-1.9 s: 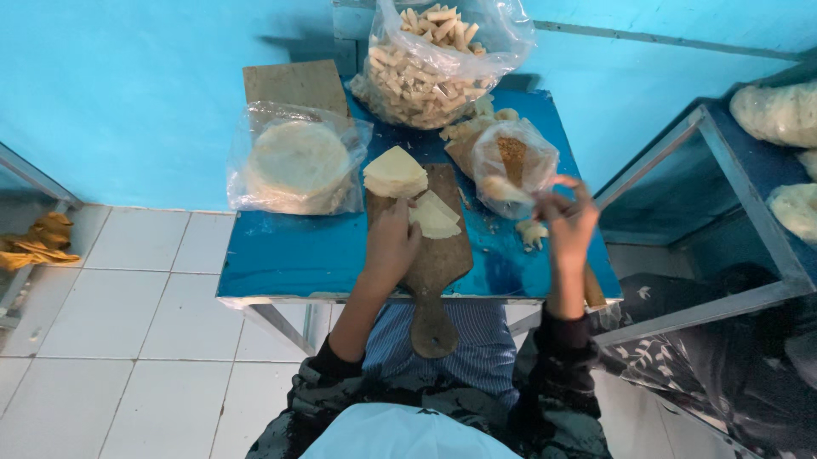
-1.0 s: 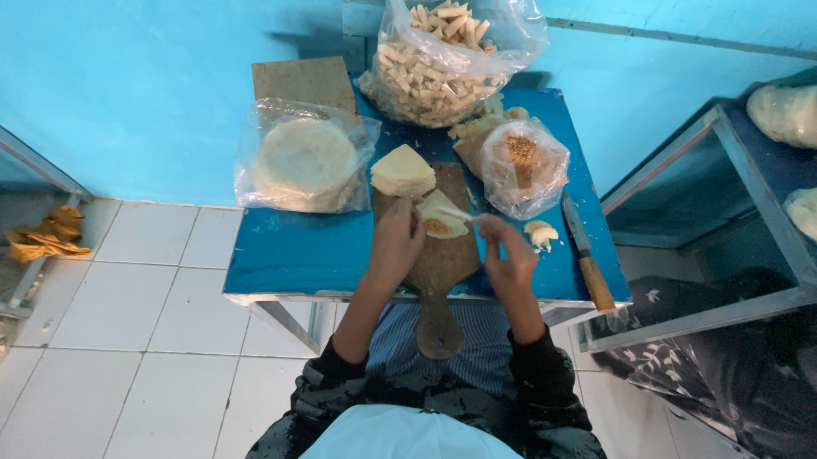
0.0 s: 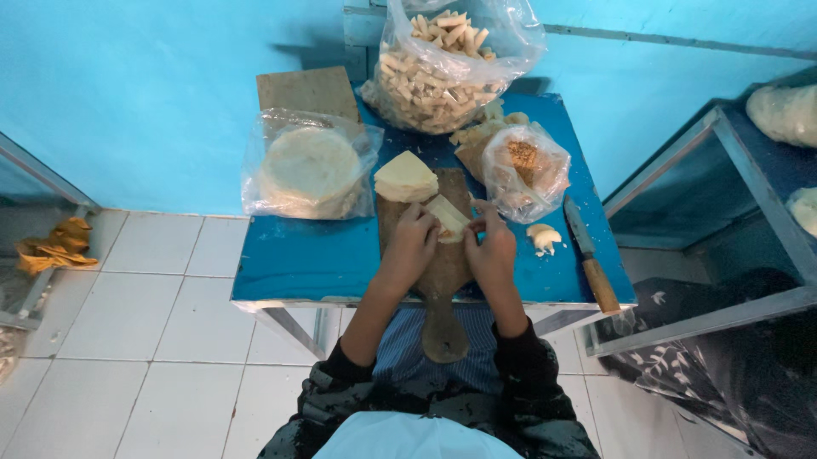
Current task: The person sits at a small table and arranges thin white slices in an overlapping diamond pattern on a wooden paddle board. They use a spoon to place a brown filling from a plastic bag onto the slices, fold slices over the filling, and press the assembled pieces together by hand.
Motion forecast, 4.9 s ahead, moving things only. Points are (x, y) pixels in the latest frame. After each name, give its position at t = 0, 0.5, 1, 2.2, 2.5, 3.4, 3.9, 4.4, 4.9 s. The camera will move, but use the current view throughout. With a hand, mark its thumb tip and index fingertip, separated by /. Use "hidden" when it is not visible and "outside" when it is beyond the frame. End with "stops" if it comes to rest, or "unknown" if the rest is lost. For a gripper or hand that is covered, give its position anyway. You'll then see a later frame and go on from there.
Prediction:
thin white wrapper slice: (447, 215) (445, 211) (441, 213) (440, 208) (445, 211) (441, 209) (442, 207) (441, 205) (435, 197)
left hand: (436, 231)/(436, 228) (438, 230)/(438, 226) (436, 232)/(437, 229) (432, 221)/(435, 222) (433, 223)/(433, 219) (431, 223)/(431, 220) (430, 220)/(432, 217) (429, 219)/(431, 214) (427, 213)/(426, 209)
right hand: (466, 230)/(474, 202) (452, 232)/(466, 198) (453, 243)/(457, 210) (451, 223)/(447, 189) (443, 233)/(444, 203) (449, 226)/(459, 172) (447, 224)/(450, 183) (447, 223)/(447, 185) (440, 219)/(441, 186)

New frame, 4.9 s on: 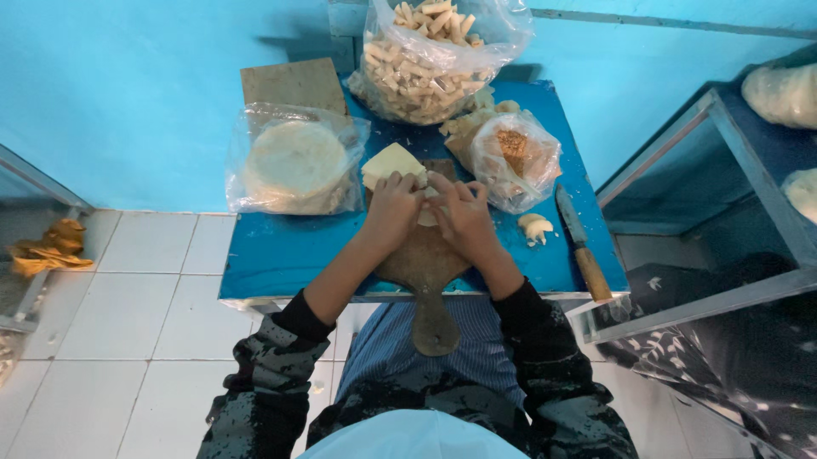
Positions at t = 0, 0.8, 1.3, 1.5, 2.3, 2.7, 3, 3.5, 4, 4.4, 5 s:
small spoon: hidden hidden hidden hidden hidden (523, 175) (521, 169) (525, 170) (511, 175) (453, 209) (537, 166)
thin white wrapper slice: (428, 189) (434, 185) (438, 188) (454, 179) hidden hidden hidden hidden hidden hidden hidden
left hand: (420, 205)/(419, 201) (432, 196)/(430, 162) (440, 196)/(428, 162) (440, 194)/(433, 168) (438, 200)/(430, 190) (431, 214)/(419, 191) (425, 210)/(411, 191) (419, 210)/(404, 196) (413, 203)/(411, 184) (412, 205)/(409, 186) (421, 197)/(425, 184)
right hand: (433, 211)/(432, 178) (444, 193)/(478, 148) (448, 196)/(467, 148) (459, 190)/(491, 149) (505, 146)/(515, 116) (526, 180)/(537, 164) (531, 166)/(545, 145) (556, 170)/(579, 156) (550, 177)/(571, 165) (477, 215)/(484, 202) (559, 183)/(575, 170)

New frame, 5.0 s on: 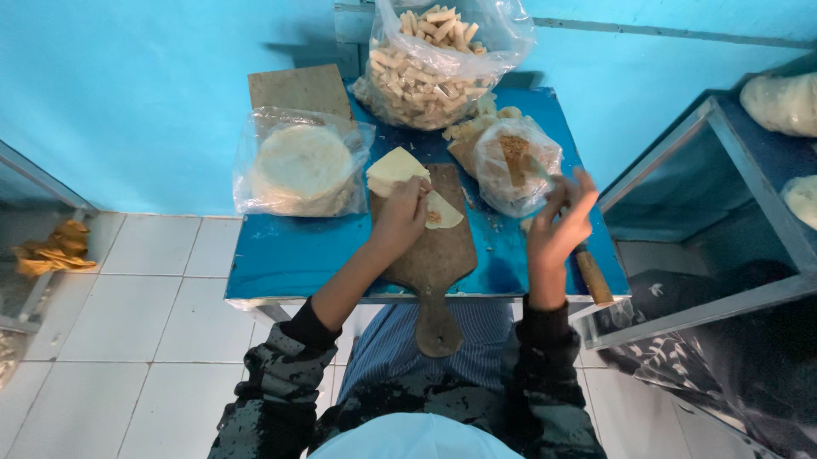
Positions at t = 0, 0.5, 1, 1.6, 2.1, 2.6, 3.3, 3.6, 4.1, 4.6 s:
small spoon: (539, 171) hidden hidden hidden hidden hidden hidden hidden (525, 183) (525, 183)
thin white wrapper slice: (442, 213) (443, 213) (438, 209) (438, 209) (434, 201) (434, 202) (437, 201) (437, 200) (435, 194) (427, 180)
left hand: (424, 201)/(427, 188) (428, 211)/(433, 196) (432, 211)/(431, 201) (433, 215)/(432, 212) (431, 212)/(431, 211) (424, 209)/(426, 209) (418, 211)/(428, 204) (418, 209)/(423, 207) (423, 209)/(425, 203) (422, 184)/(423, 169)
right hand: (560, 188)/(576, 175) (460, 217)/(465, 195) (445, 215)/(454, 180) (450, 226)/(442, 191) (444, 219)/(441, 185) (444, 213)/(442, 177) (443, 210)/(445, 172) (446, 205)/(442, 174) (444, 206)/(446, 175) (439, 198)/(438, 158)

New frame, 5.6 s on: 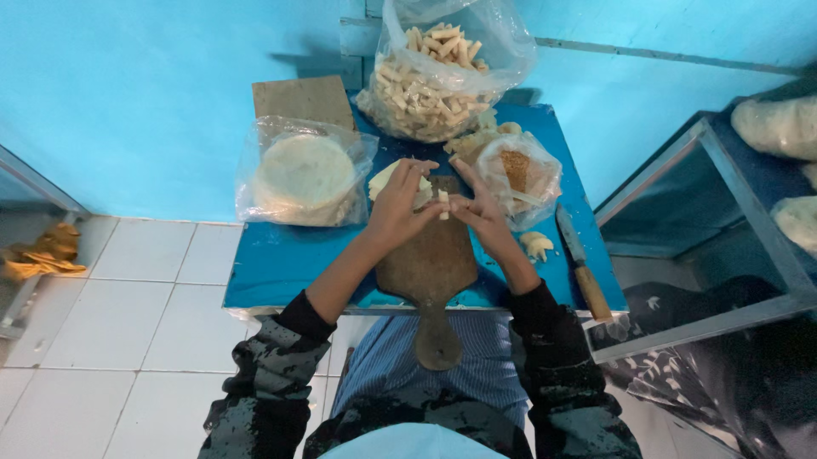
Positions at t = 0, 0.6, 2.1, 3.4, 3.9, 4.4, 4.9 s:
thin white wrapper slice: (443, 204) (587, 177) hidden hidden hidden hidden hidden
thin white wrapper slice: hidden hidden (370, 141) (436, 233) stops
left hand: (446, 209)/(435, 166) (416, 168)/(406, 147) (355, 134)/(360, 137) (394, 184)/(396, 177) (404, 193)/(403, 188) (398, 167)/(396, 165) (388, 157)/(389, 150)
right hand: (452, 206)/(463, 163) (579, 183)/(645, 185) (432, 192)/(437, 161) (441, 215)/(437, 191) (442, 196)/(442, 180) (428, 208)/(417, 187) (438, 191)/(443, 159)

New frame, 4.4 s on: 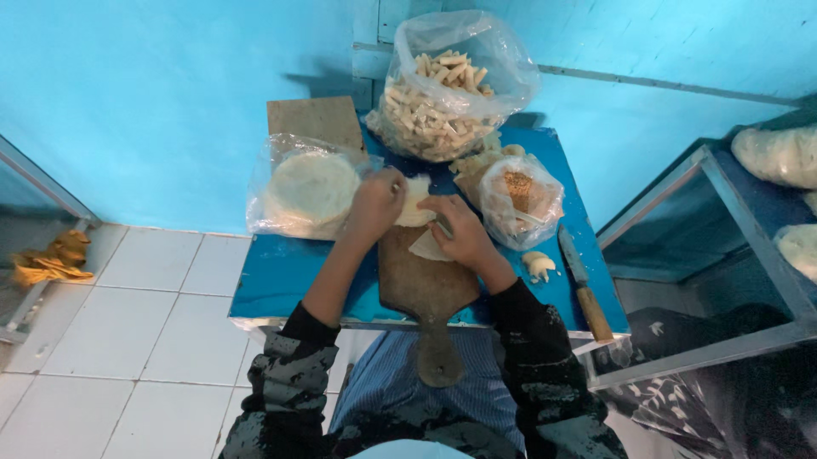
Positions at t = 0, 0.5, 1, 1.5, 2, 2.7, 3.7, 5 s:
thin white wrapper slice: (414, 195) (404, 194) (442, 232) (447, 214) (443, 241) (440, 259) stops
thin white wrapper slice: hidden hidden hidden hidden hidden (417, 203) (439, 224) (442, 251)
left hand: (403, 184)/(402, 183) (394, 175)/(395, 168) (421, 235)/(424, 233) (420, 229)/(420, 222) (411, 265)/(417, 261) (405, 212)/(404, 197) (439, 233)/(441, 202) (404, 186)/(397, 182)
right hand: (432, 226)/(422, 204) (443, 209)/(448, 179) (463, 241)/(457, 210) (459, 223)/(459, 208) (461, 259)/(454, 244) (451, 227)/(444, 213) (457, 230)/(460, 190) (445, 228)/(449, 216)

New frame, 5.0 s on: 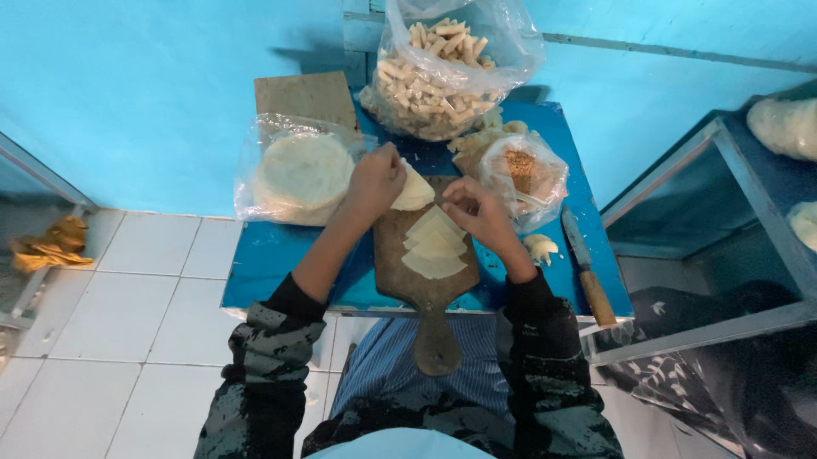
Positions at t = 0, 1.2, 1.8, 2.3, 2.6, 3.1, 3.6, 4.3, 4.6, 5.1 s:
thin white wrapper slice: (434, 266) (434, 266) (434, 266) (434, 266) (434, 266) (434, 266) (437, 269) (431, 285) stops
thin white wrapper slice: (410, 182) (428, 226) (427, 229) (421, 206) (423, 209) (436, 227) (430, 230) stops
left hand: (402, 165)/(395, 162) (426, 241)/(437, 167) (421, 244)/(431, 165) (416, 199)/(420, 142) (420, 205)/(421, 143) (418, 224)/(442, 182) (416, 281)/(438, 244) (404, 280)/(421, 240) (409, 199)/(410, 181) (411, 193)/(405, 183)
right hand: (445, 209)/(449, 197) (441, 223)/(447, 168) (434, 218)/(439, 171) (436, 227)/(438, 174) (436, 215)/(439, 173) (459, 239)/(451, 222) (462, 276)/(445, 261) (446, 255)/(436, 234) (449, 216)/(450, 197) (437, 214)/(430, 188)

